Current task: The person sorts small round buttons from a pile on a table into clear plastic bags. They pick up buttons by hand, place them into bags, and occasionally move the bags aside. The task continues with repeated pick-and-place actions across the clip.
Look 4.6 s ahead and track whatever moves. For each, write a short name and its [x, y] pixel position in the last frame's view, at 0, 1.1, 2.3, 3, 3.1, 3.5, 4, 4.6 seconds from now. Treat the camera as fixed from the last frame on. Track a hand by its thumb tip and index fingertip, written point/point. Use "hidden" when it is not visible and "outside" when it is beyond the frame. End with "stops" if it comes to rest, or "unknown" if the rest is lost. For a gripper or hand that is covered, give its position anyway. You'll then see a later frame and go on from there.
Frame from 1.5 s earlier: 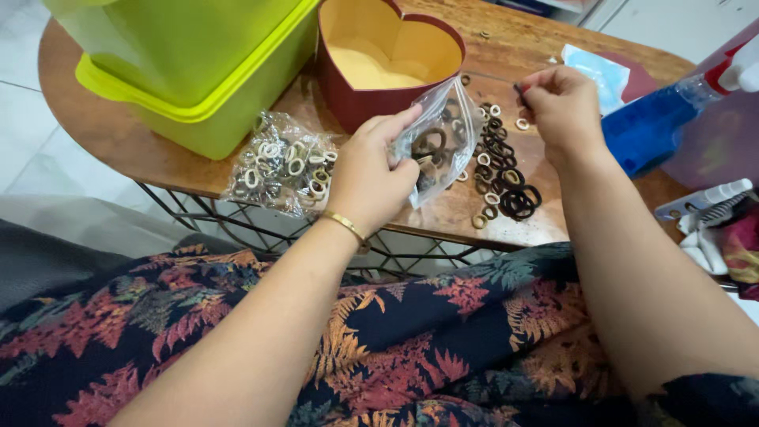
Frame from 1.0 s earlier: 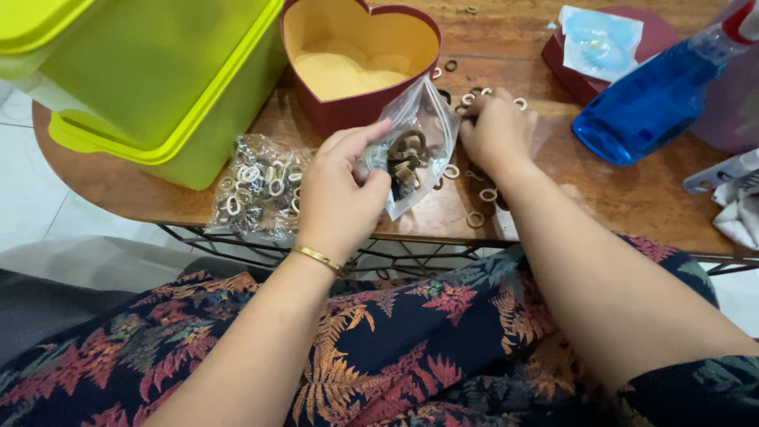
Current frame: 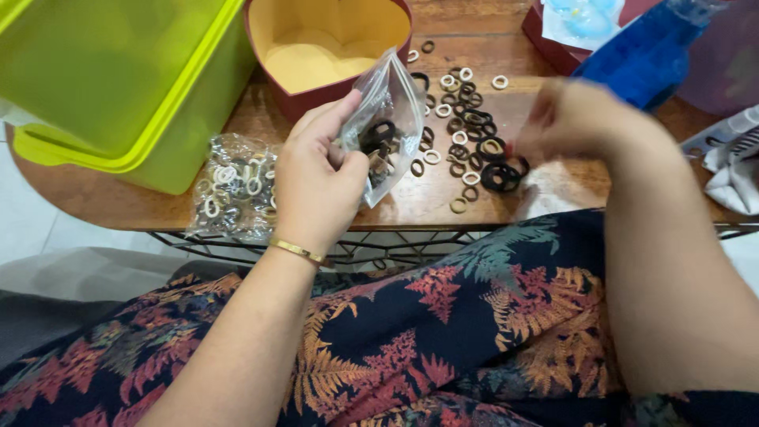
bunch of large black hair ties: [500, 176] [386, 135] hidden hidden hidden hidden hidden hidden
large black hair tie: [417, 82] [417, 82] [417, 82] [417, 82] [419, 85] [435, 79] [476, 116] [425, 62]
left hand: [352, 156]/[355, 96] [368, 160]/[371, 100] [356, 164]/[357, 105] [350, 163]/[351, 106] [349, 165]/[350, 108] [348, 171]/[349, 113] stops
right hand: [510, 147]/[534, 125] [473, 81]/[484, 63] [491, 123]/[499, 130] [442, 64]/[439, 67] [429, 91]/[418, 75] [441, 79]/[445, 79] [476, 120]/[494, 114] [440, 69]/[458, 52]

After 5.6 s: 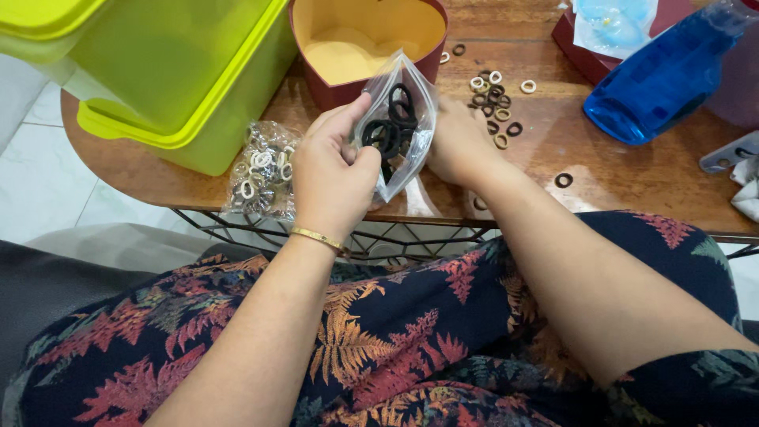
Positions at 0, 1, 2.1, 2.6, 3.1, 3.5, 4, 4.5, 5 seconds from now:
clear zip bag of large hair ties: [396, 126] [405, 117] [399, 127] [411, 124] [425, 126] [419, 149] [481, 154] [448, 162] [442, 175]
large tan hair tie: hidden [528, 58] [406, 147] [412, 149] [429, 147] [425, 159] hidden hidden hidden
left hand: [367, 150]/[367, 96] [377, 126]/[378, 64] [366, 132]/[363, 74] [381, 138]/[375, 75] [401, 144]/[396, 77] [402, 134]/[408, 67] [388, 92]/[418, 76] [397, 98]/[408, 116] [421, 128]/[416, 114]
right hand: [417, 140]/[419, 112] [539, 33]/[538, 42] [445, 110]/[444, 99] [441, 132]/[440, 112] [456, 77]/[470, 81] [464, 94]/[463, 76] [552, 68]/[545, 61] [516, 92]/[503, 84] [444, 130]/[429, 130]

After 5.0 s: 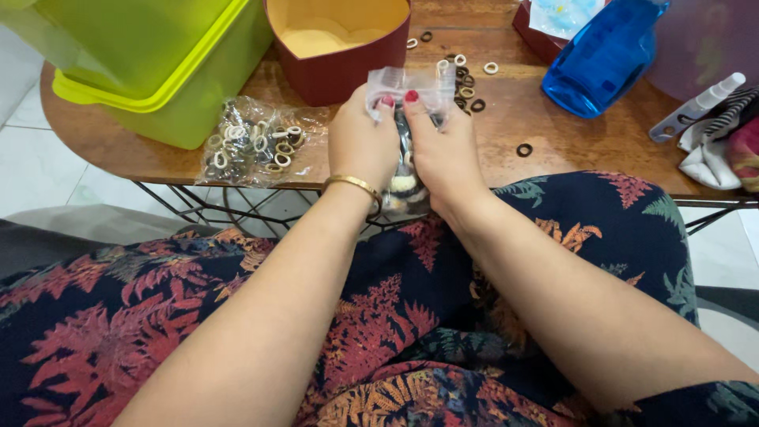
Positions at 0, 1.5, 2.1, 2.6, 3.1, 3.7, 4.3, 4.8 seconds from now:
clear zip bag of large hair ties: [404, 140] [269, 3] stops
crinkled clear bag of small hair ties: [256, 142] [240, 104] [329, 114] [304, 111] [306, 103] [312, 101] [321, 100] [316, 103]
handful of small brown and white hair ties: [447, 143] [447, 143] [432, 79] [396, 68] [431, 73] [363, 81] [365, 106] hidden
left hand: [388, 102]/[384, 89] [327, 142]/[299, 117] [350, 134]/[342, 105] [341, 133]/[335, 103] [343, 130]/[334, 101] [346, 128]/[335, 86] [349, 122]/[332, 83] [340, 125]/[324, 85]
right hand: [406, 98]/[394, 101] outside [413, 87]/[461, 70] [377, 87]/[416, 31] [409, 68]/[419, 67] [368, 30]/[369, 65] [365, 52]/[352, 60] [495, 61]/[521, 59]

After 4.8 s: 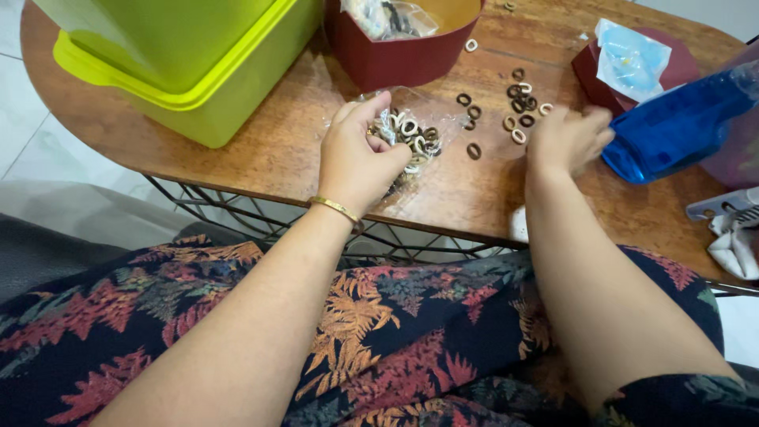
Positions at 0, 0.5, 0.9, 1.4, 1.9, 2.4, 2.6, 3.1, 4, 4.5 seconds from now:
crinkled clear bag of small hair ties: [408, 140] [392, 141] [391, 139] [406, 139] [408, 136] [412, 129] [409, 131] [388, 117] [391, 109] [376, 127]
handful of small brown and white hair ties: [521, 107] [516, 126] [462, 113] [465, 139] [470, 129] [472, 87] [448, 89] [390, 104] hidden hidden
left hand: [398, 146]/[386, 95] [393, 153]/[382, 102] [393, 152]/[384, 102] [397, 148]/[388, 98] [396, 145]/[384, 95] [404, 147]/[392, 94] [406, 148]/[394, 93] [393, 118]/[372, 63] [356, 116]/[351, 83] [370, 99]/[354, 93]
right hand: [558, 96]/[585, 100] [492, 54]/[502, 28] [462, 83]/[462, 78] [480, 107]/[491, 76] [458, 114]/[473, 123] [495, 4]/[485, 58] [499, 0]/[460, 57] [430, 83]/[452, 52] [442, 73]/[444, 62] [469, 125]/[536, 112]

